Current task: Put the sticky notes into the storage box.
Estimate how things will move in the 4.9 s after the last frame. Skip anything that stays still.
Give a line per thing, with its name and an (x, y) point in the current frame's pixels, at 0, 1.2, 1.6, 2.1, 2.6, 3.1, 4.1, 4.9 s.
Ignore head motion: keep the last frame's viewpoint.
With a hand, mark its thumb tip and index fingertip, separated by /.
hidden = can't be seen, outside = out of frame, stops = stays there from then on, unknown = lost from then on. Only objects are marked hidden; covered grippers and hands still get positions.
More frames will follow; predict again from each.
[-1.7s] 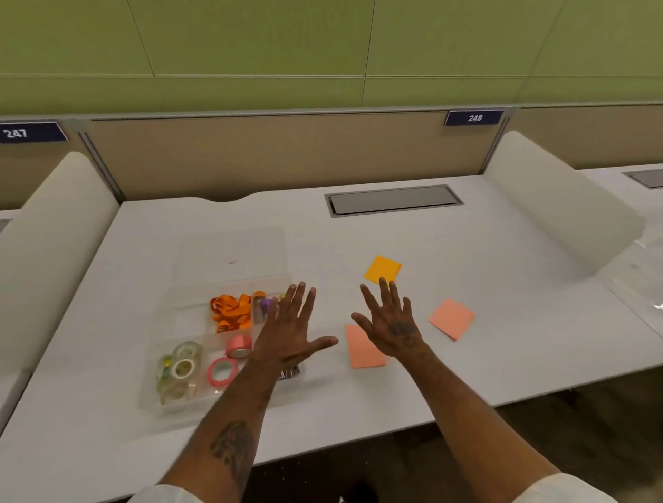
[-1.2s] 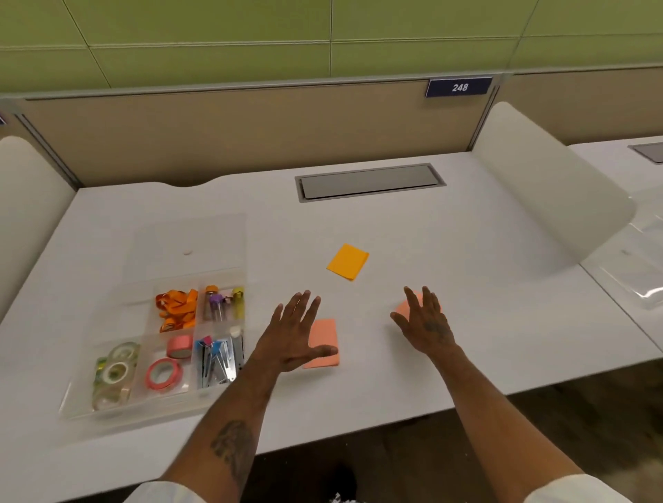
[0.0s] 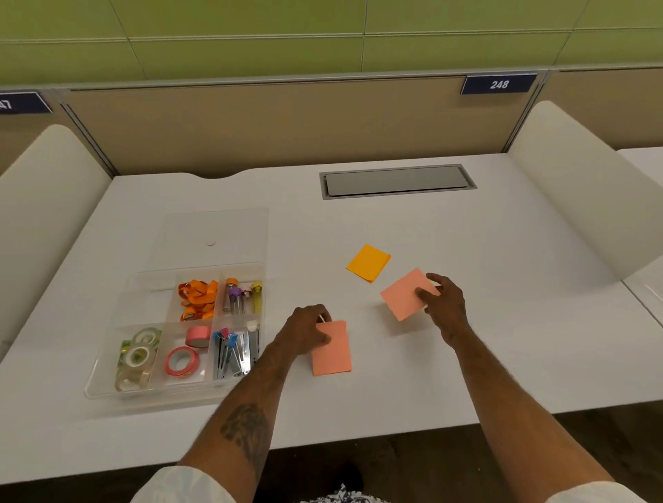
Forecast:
rectangular pink sticky note pad: (331, 347) (115, 276) (107, 281) (125, 280) (154, 283) (160, 311) stops
square pink sticky note pad: (408, 295) (94, 272) (94, 296) (84, 310) (84, 310) hidden hidden hidden
left hand: (329, 340)/(327, 325) (80, 261)/(86, 263) (76, 264)/(84, 277) (93, 260)/(104, 268) (135, 303)/(123, 271) (130, 325)/(122, 280) (256, 286)/(245, 252) (271, 287)/(258, 258)
right hand: (420, 290)/(425, 276) (166, 258)/(163, 253) (156, 280)/(152, 279) (140, 248)/(148, 254) (158, 261)/(157, 255) (160, 293)/(160, 285) (301, 261)/(325, 246) (359, 276)/(379, 256)

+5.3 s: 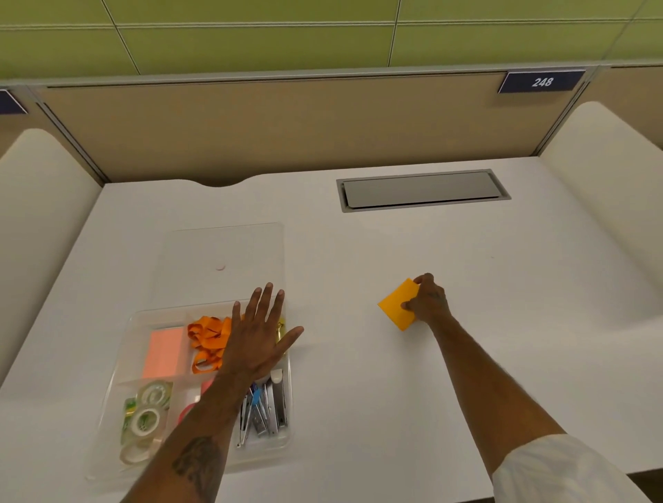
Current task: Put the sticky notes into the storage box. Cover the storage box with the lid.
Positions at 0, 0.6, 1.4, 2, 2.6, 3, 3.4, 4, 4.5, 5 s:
orange-yellow sticky note pad: (401, 304) (339, 276) (151, 327) (151, 356) (157, 348) stops
clear plastic lid: (220, 267) (220, 267) (220, 267) (220, 267) (220, 267) (220, 267) (220, 267) (186, 237) (193, 285) (214, 361)
left hand: (297, 329)/(278, 291) (260, 337)/(240, 296) (139, 384)/(113, 341) (136, 383)/(116, 339) (138, 307)/(119, 274) (172, 271)/(152, 256) (178, 250)/(154, 252) (35, 225)/(105, 227) (85, 323)/(100, 298) (116, 371)/(118, 349)
right hand: (405, 306)/(419, 287) (357, 267)/(358, 259) (168, 308)/(159, 300) (163, 339)/(158, 318) (209, 273)/(238, 242) (244, 257)/(269, 241) (251, 243)/(279, 242) (283, 184)/(253, 196) (252, 286)/(260, 273) (281, 343)/(296, 330)

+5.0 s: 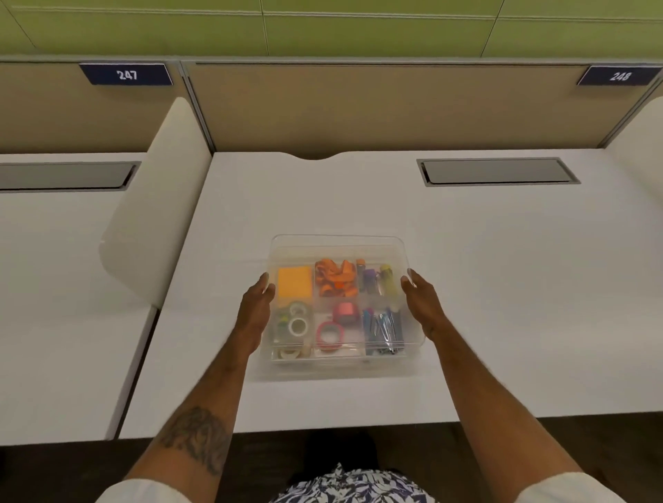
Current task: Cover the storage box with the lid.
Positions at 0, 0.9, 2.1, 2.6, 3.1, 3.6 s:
left hand: (273, 287)/(266, 274) (269, 308)/(273, 294) (279, 233)/(280, 257) (279, 234)/(281, 254) (305, 250)/(287, 236) (321, 285)/(301, 253)
right hand: (404, 277)/(409, 271) (407, 284)/(396, 296) (403, 231)/(397, 247) (402, 231)/(396, 243) (376, 243)/(392, 235) (373, 281)/(386, 256)

